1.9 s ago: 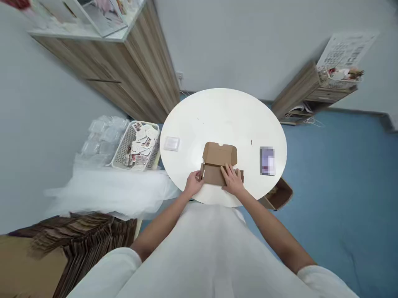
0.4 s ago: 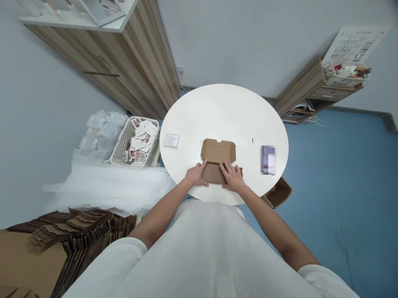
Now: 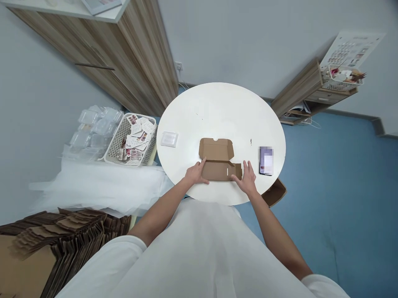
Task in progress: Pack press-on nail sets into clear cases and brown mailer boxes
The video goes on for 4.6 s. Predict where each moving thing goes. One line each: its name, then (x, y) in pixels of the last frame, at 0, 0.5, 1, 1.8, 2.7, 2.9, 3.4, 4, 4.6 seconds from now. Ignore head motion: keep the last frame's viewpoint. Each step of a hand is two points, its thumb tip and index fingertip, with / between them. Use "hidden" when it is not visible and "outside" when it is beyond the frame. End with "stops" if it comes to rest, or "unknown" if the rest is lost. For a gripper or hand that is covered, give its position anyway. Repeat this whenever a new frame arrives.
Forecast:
brown cardboard mailer box: (216, 161) (216, 159) (218, 161) (222, 161) (225, 157) stops
packed clear case with white card: (169, 139) (169, 139) (169, 139) (169, 139) (169, 139) (169, 139) (169, 139) (176, 146) (222, 165)
left hand: (210, 185)/(206, 160) (211, 184)/(206, 159) (212, 186)/(208, 161) (209, 179)/(202, 166) (207, 179)/(199, 170) (185, 166)/(179, 159) (162, 141)/(161, 136) (172, 151)/(173, 146) (215, 171)/(216, 162)
right hand: (232, 176)/(244, 161) (234, 170)/(234, 168) (231, 173)/(232, 171) (232, 177)/(235, 174) (240, 176)/(245, 168) (218, 169)/(217, 164) (174, 142)/(179, 138) (182, 152)/(184, 146) (227, 173)/(227, 165)

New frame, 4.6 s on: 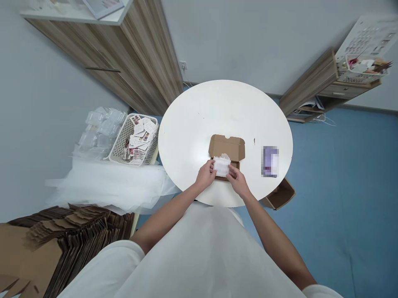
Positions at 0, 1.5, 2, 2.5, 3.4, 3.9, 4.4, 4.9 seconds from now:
brown cardboard mailer box: (227, 155) (227, 155) (225, 153) (222, 162) (221, 169) stops
left hand: (216, 172)/(217, 163) (203, 143)/(209, 151) (202, 140)/(210, 144) (199, 147)/(211, 153) (207, 173)/(203, 169) (206, 182)/(207, 166) (209, 175)/(208, 161) (207, 170)/(205, 158)
right hand: (227, 175)/(228, 165) (258, 155)/(245, 158) (253, 147)/(240, 146) (253, 159)/(238, 157) (233, 178)/(236, 173) (231, 187)/(235, 175) (237, 177)/(237, 168) (238, 172)/(234, 171)

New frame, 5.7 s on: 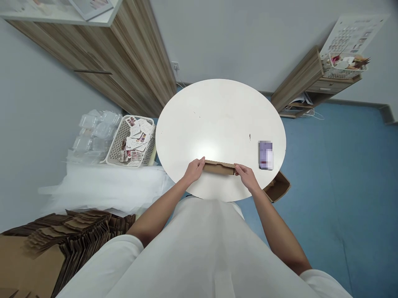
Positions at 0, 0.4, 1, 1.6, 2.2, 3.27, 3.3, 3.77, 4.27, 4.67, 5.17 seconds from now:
brown cardboard mailer box: (220, 167) (219, 167) (220, 168) (222, 174) (222, 174) (225, 173) (228, 174) (295, 197) (319, 192) hidden hidden
left hand: (204, 160)/(206, 166) (204, 167)/(205, 160) (206, 175)/(205, 164) (218, 181)/(208, 173) (214, 175)/(206, 170) (218, 182)/(211, 170) (220, 182)/(213, 170) (290, 197)/(284, 183) (312, 195)/(302, 188) (290, 186)/(283, 179) (190, 188)/(186, 179)
right hand: (237, 166)/(233, 167) (234, 172)/(233, 166) (233, 176)/(235, 168) (232, 181)/(237, 171) (234, 181)/(237, 170) (237, 178)/(242, 170) (239, 180)/(245, 171) (303, 207)/(307, 207) (325, 208)/(329, 208) (311, 188)/(309, 181) (208, 178)/(206, 168)

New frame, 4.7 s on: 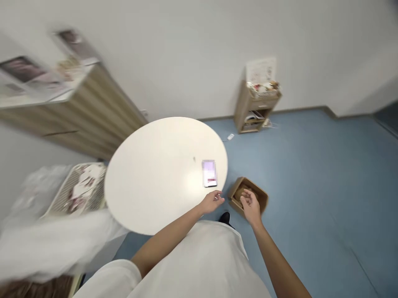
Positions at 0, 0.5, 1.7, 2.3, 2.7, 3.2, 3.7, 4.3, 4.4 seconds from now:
press-on nail set card: hidden hidden hidden (45, 210) (52, 205) (103, 203) (142, 207) (135, 206) (132, 204)
left hand: (223, 200)/(222, 194) (106, 229)/(109, 220) (67, 215)/(70, 209) (51, 218)/(61, 210) (54, 207)/(59, 201) (107, 202)/(112, 202) (143, 200)/(147, 195) (136, 199)/(144, 196) (132, 200)/(139, 198)
right hand: (241, 197)/(244, 191) (124, 213)/(130, 203) (70, 210)/(71, 213) (51, 207)/(61, 200) (63, 197)/(68, 195) (117, 195)/(123, 188) (151, 210)/(159, 196) (149, 199)/(151, 193) (144, 197)/(147, 190)

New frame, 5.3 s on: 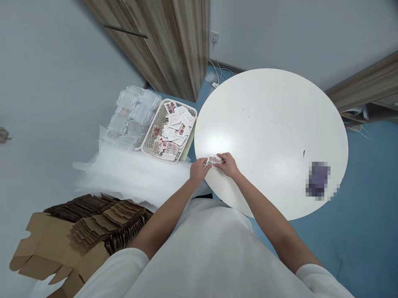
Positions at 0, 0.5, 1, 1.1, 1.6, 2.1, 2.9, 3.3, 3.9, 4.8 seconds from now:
press-on nail set card: (213, 160) (212, 158) (214, 158) (213, 158) (211, 150) stops
left hand: (211, 166)/(209, 162) (210, 163)/(207, 159) (208, 168)/(210, 163) (208, 169)/(210, 163) (206, 162)/(208, 156) (204, 160)/(206, 153) (194, 195)/(192, 186) (171, 206)/(170, 193) (122, 172)/(119, 163) (124, 149)/(120, 147)
right hand: (216, 164)/(216, 155) (217, 165)/(215, 153) (214, 175)/(215, 166) (214, 175)/(214, 166) (210, 167)/(211, 158) (209, 165)/(211, 157) (221, 184)/(214, 179) (192, 188)/(189, 184) (153, 166)/(154, 155) (134, 150)/(137, 139)

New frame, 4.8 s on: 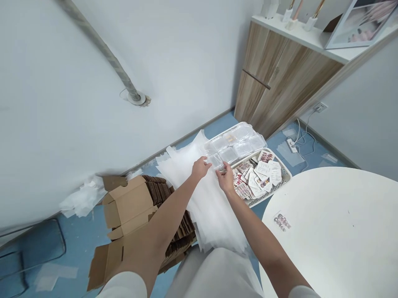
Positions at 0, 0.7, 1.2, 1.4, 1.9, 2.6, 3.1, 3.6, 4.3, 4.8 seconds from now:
empty clear plastic case: (215, 162) (233, 202) outside outside outside outside outside outside outside outside
left hand: (211, 164)/(207, 159) (227, 200)/(230, 186) outside outside outside outside outside outside outside outside
right hand: (218, 171)/(224, 162) (232, 219)/(238, 217) outside outside outside outside outside outside outside outside

